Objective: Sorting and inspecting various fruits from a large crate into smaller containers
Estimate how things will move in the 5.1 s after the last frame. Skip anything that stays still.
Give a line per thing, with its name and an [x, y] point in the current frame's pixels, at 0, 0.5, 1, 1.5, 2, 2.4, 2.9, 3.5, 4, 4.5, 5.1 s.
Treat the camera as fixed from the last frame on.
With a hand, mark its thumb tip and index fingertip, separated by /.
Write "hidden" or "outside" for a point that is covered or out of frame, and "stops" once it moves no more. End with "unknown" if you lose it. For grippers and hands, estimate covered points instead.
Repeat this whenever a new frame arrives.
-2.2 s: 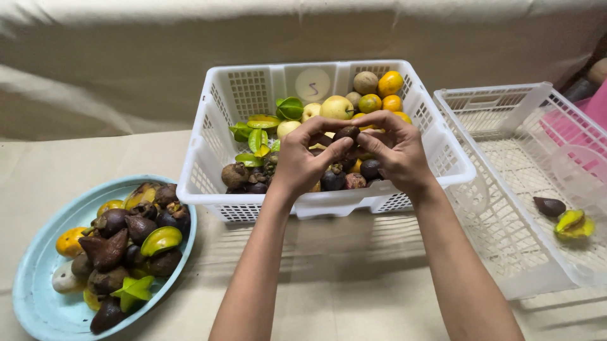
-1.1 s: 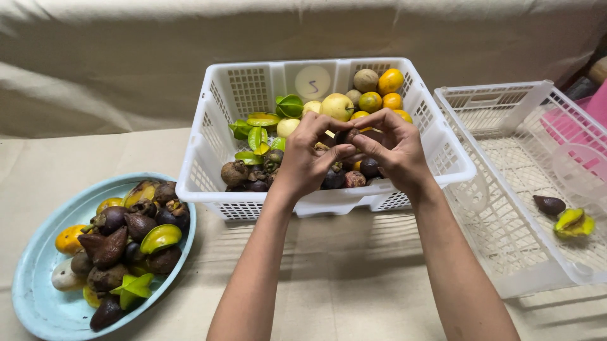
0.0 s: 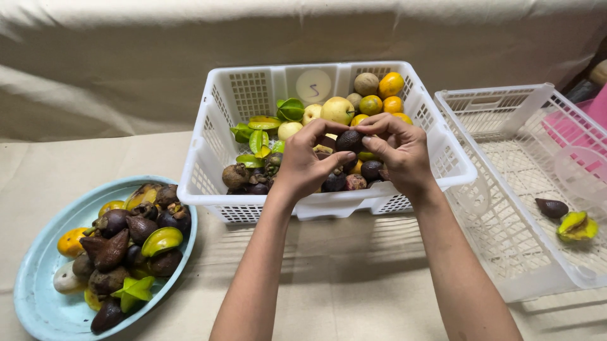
dark brown snake fruit: [349, 141] [347, 138] [348, 144] [348, 144] [346, 139] [346, 130] [347, 132] [348, 132] [342, 129] [345, 135] [353, 135]
left hand: [350, 152]/[347, 126] [353, 154]/[338, 128] [352, 156]/[340, 129] [354, 157]/[349, 126] [349, 152]/[347, 124] [346, 137]/[341, 119] [348, 141]/[344, 121] [331, 129]/[345, 114] [344, 135]/[341, 109] [353, 146]/[344, 117] [349, 142]/[341, 115]
right hand: [363, 137]/[362, 131] [357, 137]/[354, 122] [362, 136]/[363, 129] [363, 139]/[364, 133] [357, 138]/[358, 131] [344, 154]/[351, 108] [346, 151]/[349, 113] [352, 145]/[349, 108] [355, 138]/[353, 97] [349, 145]/[343, 120] [358, 140]/[356, 115]

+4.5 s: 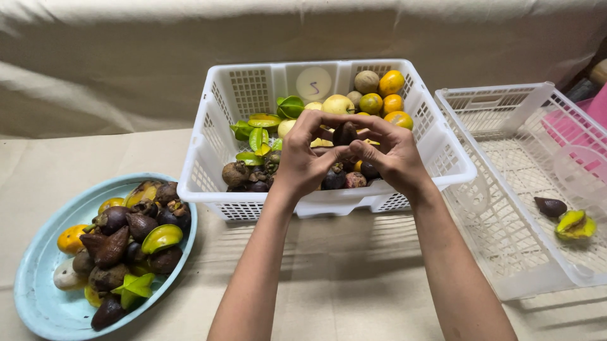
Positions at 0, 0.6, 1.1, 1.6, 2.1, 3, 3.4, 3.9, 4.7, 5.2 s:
left hand: [353, 144]/[344, 115] [349, 140]/[341, 113] [348, 135]/[349, 117] [349, 139]/[350, 118] [346, 138]/[349, 116] [346, 140]/[347, 119] [346, 138]/[346, 119] [351, 143]/[352, 121] [343, 142]/[342, 114] [328, 177]/[327, 168]
right hand: [349, 143]/[343, 118] [358, 138]/[356, 113] [355, 144]/[350, 120] [357, 136]/[349, 117] [364, 128]/[353, 114] [363, 128]/[352, 116] [357, 134]/[353, 114] [362, 136]/[365, 124] [363, 126]/[361, 116] [410, 122]/[406, 113]

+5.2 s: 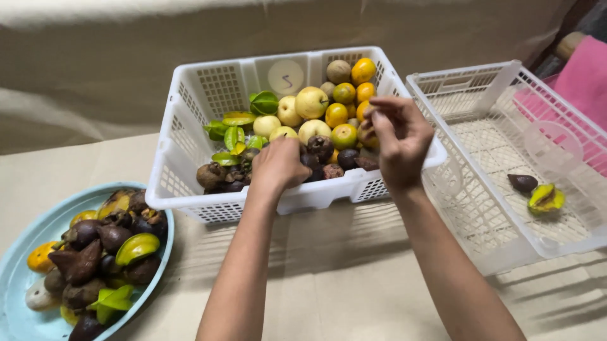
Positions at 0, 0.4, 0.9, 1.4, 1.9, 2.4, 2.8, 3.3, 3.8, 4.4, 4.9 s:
dark brown snake fruit: [523, 183] [523, 183] [523, 183] [510, 184] [483, 112] [360, 124] [319, 132] [296, 138] [306, 143] [314, 143] [309, 147]
left hand: [304, 171]/[304, 161] [301, 182]/[305, 176] [298, 181]/[304, 182] [301, 182]/[302, 182] [319, 173]/[315, 165] [332, 143]/[331, 126] [330, 134]/[330, 104] [329, 140]/[325, 120] [332, 143]/[327, 123] [331, 143]/[326, 121] [327, 146]/[319, 127]
right hand: [376, 110]/[370, 101] [514, 100]/[519, 83] [542, 171]/[526, 149] [511, 196]/[510, 178] [493, 125]/[492, 91] [402, 131]/[402, 98] [355, 142]/[360, 106] [337, 147]/[339, 119] [335, 144]/[336, 120] [341, 142]/[333, 121] [334, 144]/[327, 121]

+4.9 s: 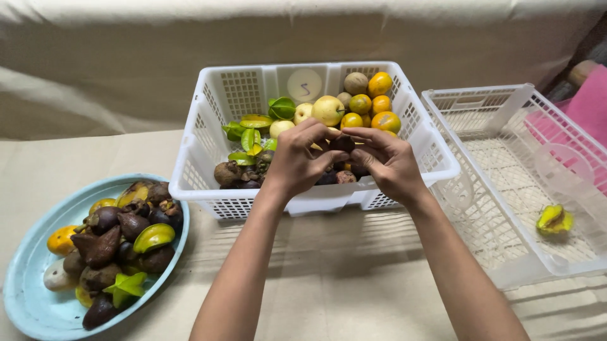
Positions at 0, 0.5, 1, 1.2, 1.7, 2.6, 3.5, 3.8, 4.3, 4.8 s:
dark brown snake fruit: [341, 145] [270, 146] [105, 172] [110, 194] [105, 201] stops
bruised yellow-green starfruit: [555, 220] [555, 220] [555, 220] [555, 220] [555, 220] [530, 195] [355, 117] [336, 124] [334, 129] [329, 133]
left hand: [345, 151]/[339, 132] [280, 152]/[268, 133] [111, 179]/[103, 166] [105, 207]/[108, 191] [106, 199]/[103, 197] [113, 134]/[101, 125] [339, 142]/[328, 108] [319, 138]/[313, 113] [319, 151]/[319, 124] [308, 147]/[312, 126]
right hand: [352, 149]/[347, 127] [353, 149]/[349, 126] [366, 145]/[361, 131] [417, 142]/[413, 127] [558, 181]/[578, 176] [527, 194]/[527, 172] [367, 129]/[385, 94] [338, 141]/[363, 100] [336, 139]/[349, 119] [330, 145]/[340, 123]

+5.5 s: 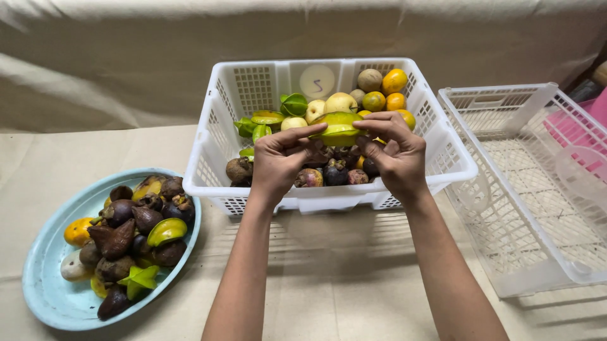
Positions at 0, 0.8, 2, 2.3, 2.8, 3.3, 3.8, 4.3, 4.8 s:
bruised yellow-green starfruit: [339, 129] [338, 130] [339, 130] [338, 130] [343, 132] [360, 124] [365, 129] [353, 140] [352, 144]
left hand: [323, 144]/[323, 125] [320, 136]/[323, 124] [321, 138]/[322, 124] [319, 138]/[321, 123] [323, 146]/[329, 128] [330, 153]/[312, 99] [338, 154]/[331, 117] [333, 150]/[337, 121] [332, 155]/[327, 126]
right hand: [361, 137]/[360, 121] [359, 137]/[360, 123] [355, 142]/[363, 121] [352, 145]/[361, 119] [353, 142]/[360, 126] [369, 128]/[372, 122] [371, 133]/[378, 129] [357, 143]/[366, 135] [352, 150]/[361, 120]

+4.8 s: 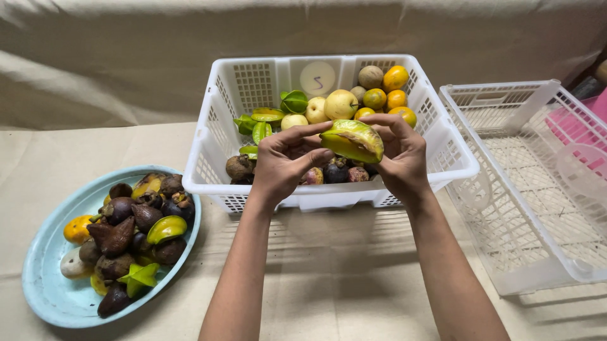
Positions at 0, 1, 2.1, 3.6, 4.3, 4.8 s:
bruised yellow-green starfruit: [352, 141] [350, 137] [347, 147] [346, 145] [335, 149] [262, 163]
left hand: [332, 153]/[327, 124] [332, 154]/[328, 124] [333, 155]/[335, 132] [334, 153]/[333, 141] [324, 144]/[310, 130] [249, 161]/[230, 142]
right hand: [352, 147]/[361, 117] [357, 151]/[365, 124] [377, 137]/[368, 133] [358, 132]/[354, 153] [352, 142]/[350, 155] [348, 149]/[340, 144]

